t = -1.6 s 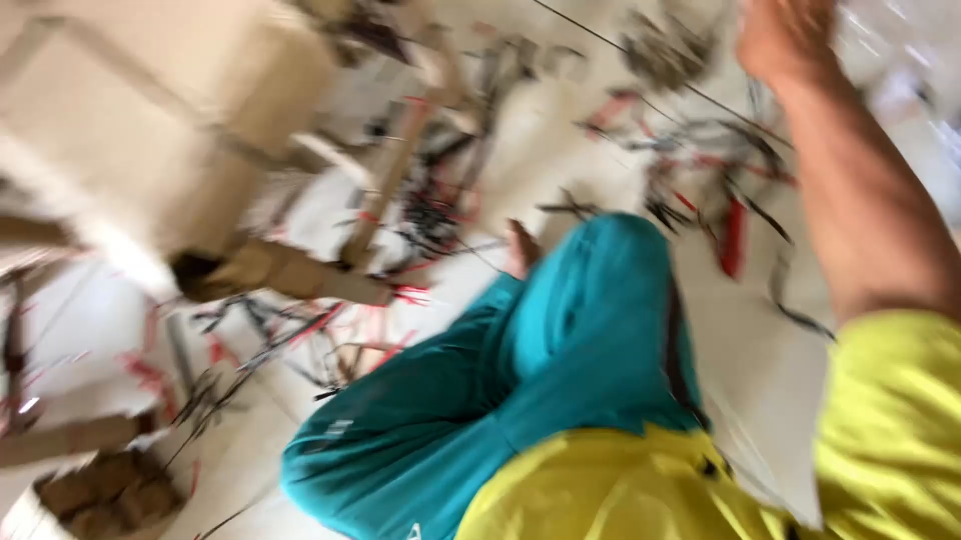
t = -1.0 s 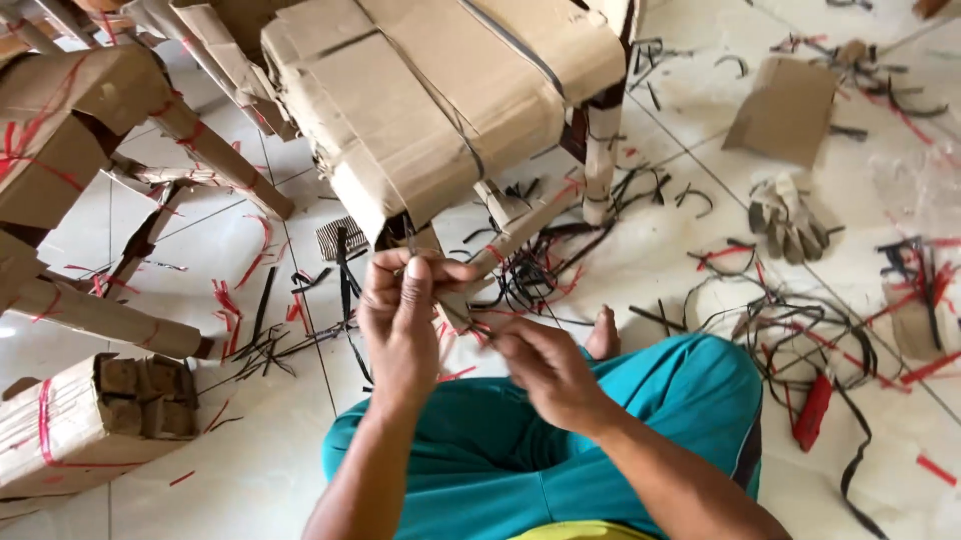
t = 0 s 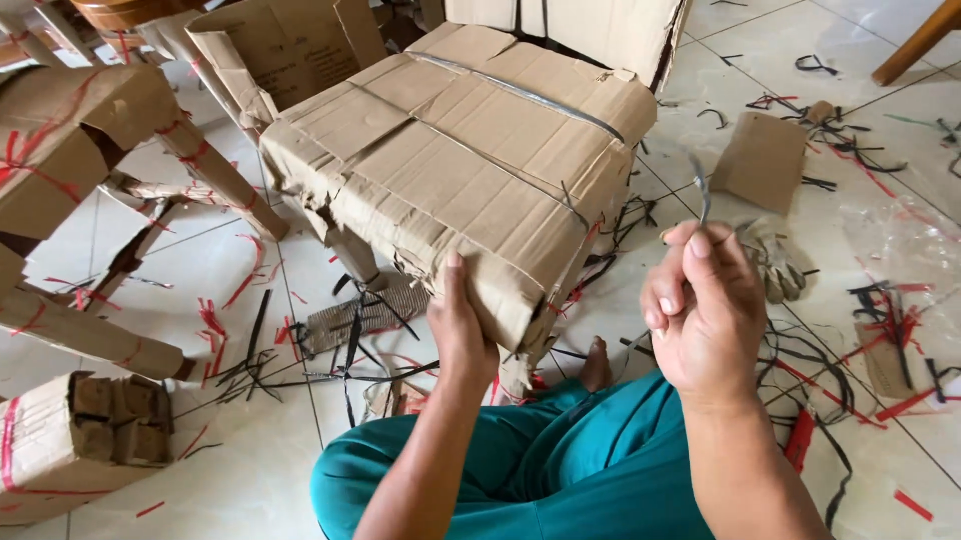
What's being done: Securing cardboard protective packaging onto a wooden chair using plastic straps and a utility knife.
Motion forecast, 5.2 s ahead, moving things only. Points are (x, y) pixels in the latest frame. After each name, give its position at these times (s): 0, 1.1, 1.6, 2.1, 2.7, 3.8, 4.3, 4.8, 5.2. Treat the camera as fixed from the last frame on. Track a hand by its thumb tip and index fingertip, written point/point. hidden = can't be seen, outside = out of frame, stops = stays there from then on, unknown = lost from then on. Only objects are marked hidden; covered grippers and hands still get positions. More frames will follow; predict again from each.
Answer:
cardboard-wrapped wooden chair with black straps: (473, 165) (457, 162) (457, 162) (457, 162) (457, 162) (457, 162) (471, 161) (451, 172) (405, 175)
long black plastic strap: (703, 207) (482, 251) (478, 216) (468, 203) (468, 178) (451, 101) (475, 135) (446, 135) (395, 183)
left hand: (457, 257)/(466, 265) (380, 439)/(409, 461) (419, 409)/(431, 429) (434, 378)/(440, 397) (415, 372)/(424, 389) (386, 225)/(397, 242) (384, 182)/(395, 200) (306, 141)/(314, 153) (258, 154)/(263, 142)
right hand: (702, 241)/(675, 238) (599, 65)/(587, 80) (549, 78)/(548, 94) (543, 59)/(547, 72) (552, 59)/(563, 69) outside (642, 22)/(646, 18) (599, 78)/(615, 76) (533, 189)/(577, 145)

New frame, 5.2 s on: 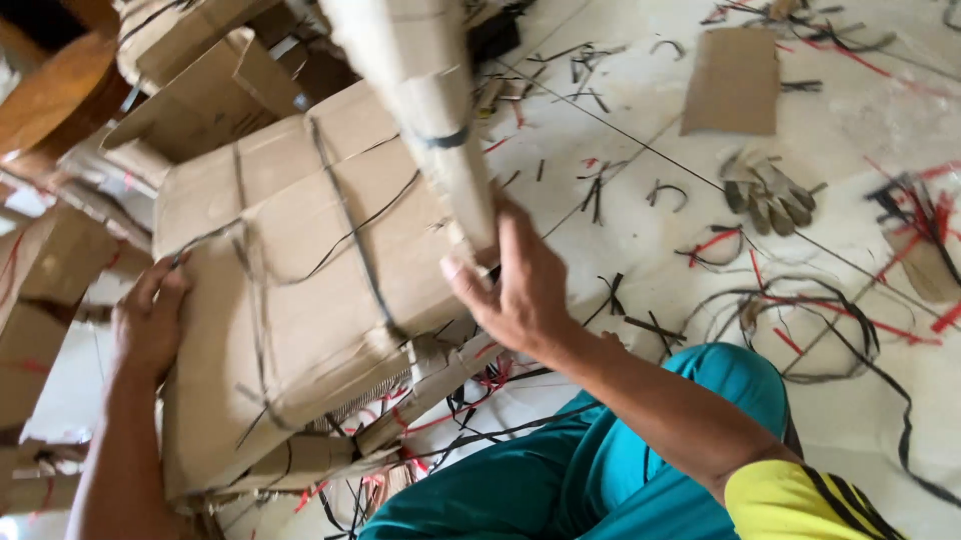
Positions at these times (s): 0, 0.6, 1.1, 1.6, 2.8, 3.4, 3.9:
cardboard-wrapped wooden chair with black straps: (338, 240) (333, 245) (309, 262) (309, 262) (309, 262) (309, 262) hidden
long black plastic strap: (330, 252) (277, 287) (296, 250) (287, 268) (271, 220) (506, 177) (518, 215)
left hand: (174, 277)/(178, 258) (192, 271)/(188, 268) (203, 308)/(196, 314) (136, 416)/(130, 420) outside unknown
right hand: (457, 248)/(490, 180) (510, 166)/(511, 99) (570, 182)/(557, 188) (612, 208)/(599, 208) (636, 228)/(639, 236) (652, 249)/(651, 253) (648, 260)/(646, 264)

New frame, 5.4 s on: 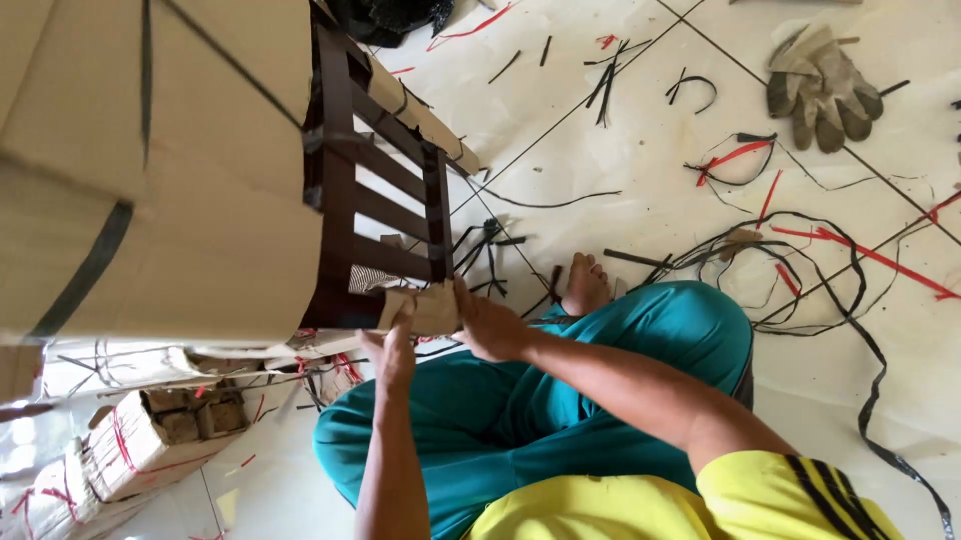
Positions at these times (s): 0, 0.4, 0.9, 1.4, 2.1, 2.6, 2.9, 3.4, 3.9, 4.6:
cardboard-wrapped wooden chair with black straps: (255, 210) (240, 226) (212, 189) (246, 209) (186, 154) (128, 192) (100, 210) (102, 195) (119, 184) (111, 188)
long black plastic strap: (533, 204) (533, 204) (533, 204) (533, 204) (533, 204) (533, 204) (533, 204) (268, 154) (409, 186) (413, 124)
left hand: (413, 304)/(385, 304) (393, 304)/(383, 292) (424, 335)/(416, 337) (418, 354)/(434, 356) (288, 355)/(318, 350) (198, 349)/(267, 346) (215, 367)/(264, 360) (177, 364)/(255, 357) (175, 359)/(260, 350) (185, 359)/(260, 338)
right hand: (461, 331)/(458, 278) (445, 322)/(450, 280) (413, 101)/(420, 98) (420, 101)/(412, 115) (352, 148)/(378, 135) (262, 140)/(303, 121) (225, 172)/(249, 123) (162, 225)/(162, 251) (423, 318)/(433, 332) (508, 246)/(503, 251)

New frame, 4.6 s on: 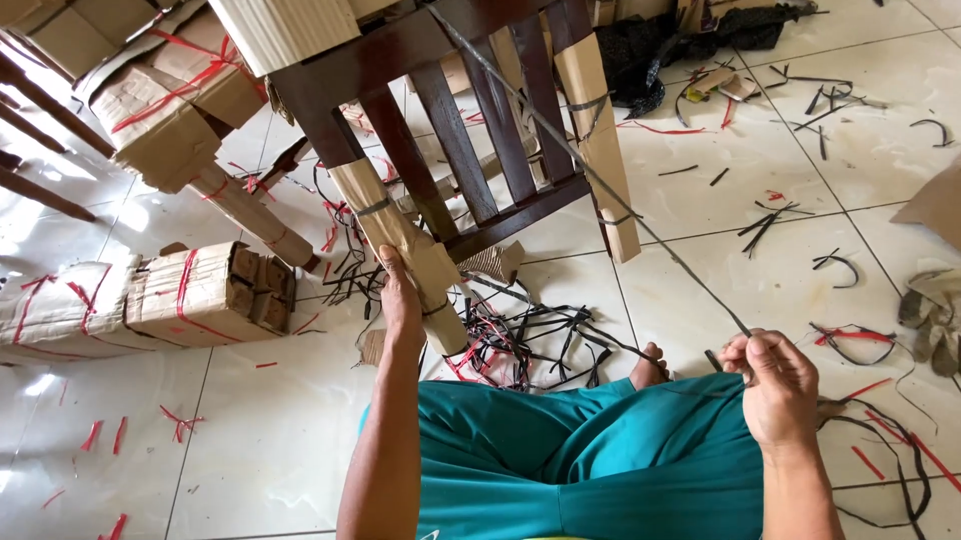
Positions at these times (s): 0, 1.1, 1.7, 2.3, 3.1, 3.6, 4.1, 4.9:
cardboard-wrapped wooden chair with black straps: (435, 90) (431, 97) (429, 98) (435, 103) (428, 105) (430, 115) (434, 116) (441, 116)
long black plastic strap: (601, 180) (622, 184) (674, 216) (665, 165) (598, 99) (562, 108) (516, 162) (479, 93)
left hand: (385, 254)/(424, 272) (383, 253)/(420, 269) (385, 256)/(419, 271) (385, 256)/(419, 271) (383, 257)/(419, 271) (383, 257)/(415, 267) (386, 242)/(425, 273) (357, 239)/(401, 273)
right hand: (752, 346)/(741, 347) (791, 358)/(778, 350) (789, 309)/(794, 300) (737, 236)/(736, 228) (576, 133)/(584, 127) (540, 148)/(545, 149) (518, 197)/(522, 185) (587, 220)/(616, 217)

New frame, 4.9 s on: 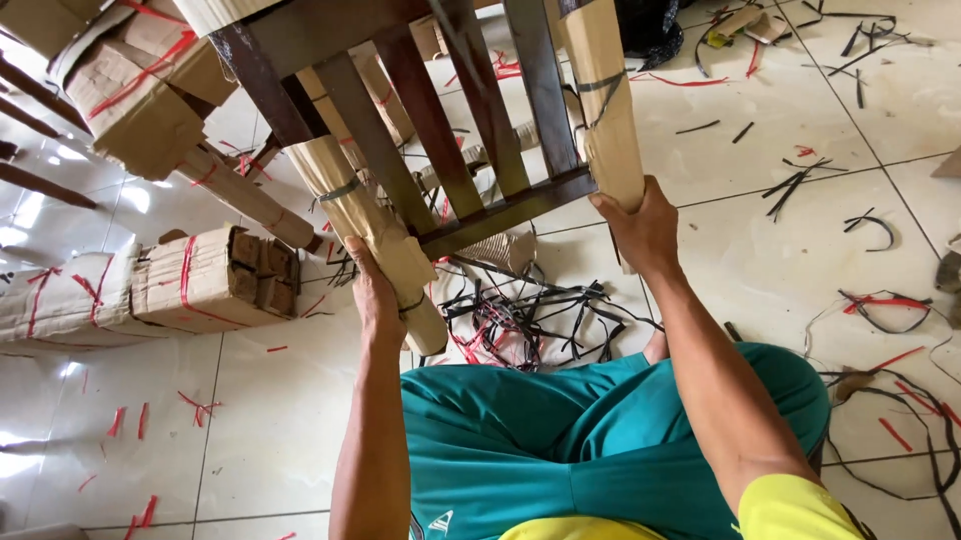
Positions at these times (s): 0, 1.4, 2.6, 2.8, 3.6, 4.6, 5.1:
cardboard-wrapped wooden chair with black straps: (428, 90) (411, 78) (424, 78) (424, 69) (410, 54) (420, 51) (419, 49)
long black plastic strap: (468, 60) (453, 114) (472, 159) (485, 142) hidden hidden hidden
left hand: (347, 231)/(398, 263) (383, 192)/(337, 214) (350, 182)/(301, 145) (346, 181)/(304, 146) (349, 185)/(298, 148) (365, 185)/(320, 152) (371, 183)/(313, 152)
right hand: (593, 196)/(625, 190) (473, 199)/(486, 179) (490, 196)/(487, 215) (493, 176)/(485, 189) (495, 29)/(488, 22) (441, 65)/(437, 53) (443, 34)/(431, 28)

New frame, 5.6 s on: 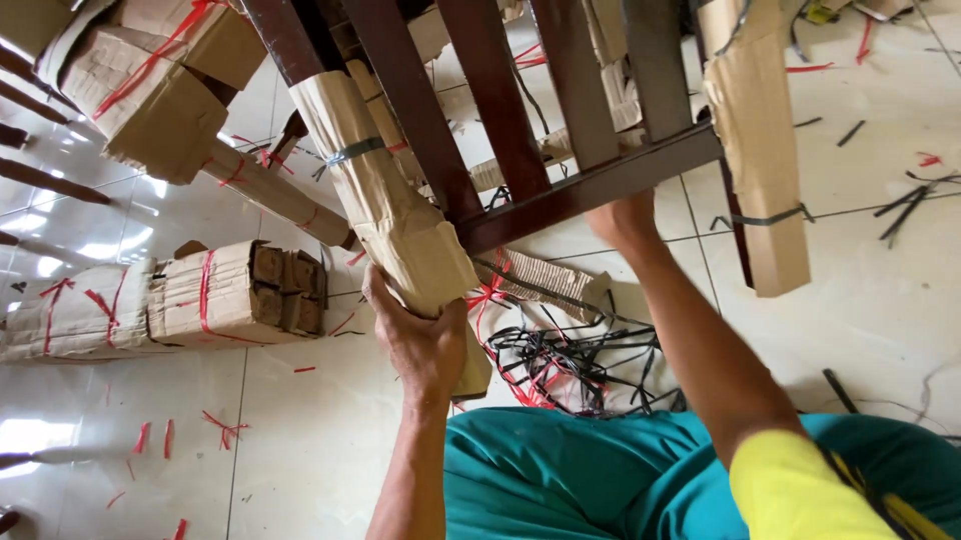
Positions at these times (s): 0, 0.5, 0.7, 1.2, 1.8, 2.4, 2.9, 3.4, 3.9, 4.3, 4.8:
cardboard-wrapped wooden chair with black straps: (518, 120) (541, 148) (548, 132) (610, 128) (672, 165) (675, 152) (682, 130) (651, 130) (829, 197) (888, 219) (937, 213)
long black plastic strap: (533, 105) hidden hidden hidden (680, 226) (680, 226) (680, 226) (680, 226) (680, 226) hidden hidden
left hand: (453, 299)/(375, 252) (496, 352)/(414, 316) (543, 364)/(464, 327) (654, 394)/(564, 352) (677, 398)/(622, 350) (557, 350)/(560, 333) (349, 96)/(374, 102) (361, 241)/(344, 213) outside/(812, 451) outside (639, 287)/(588, 252)
right hand: (566, 181)/(582, 204) (764, 226)/(840, 179) (776, 226)/(847, 184) (809, 264)/(878, 222) (658, 390)/(789, 353) (655, 399)/(777, 358) (653, 357)/(775, 326) (747, 332)/(825, 263) outside outside outside

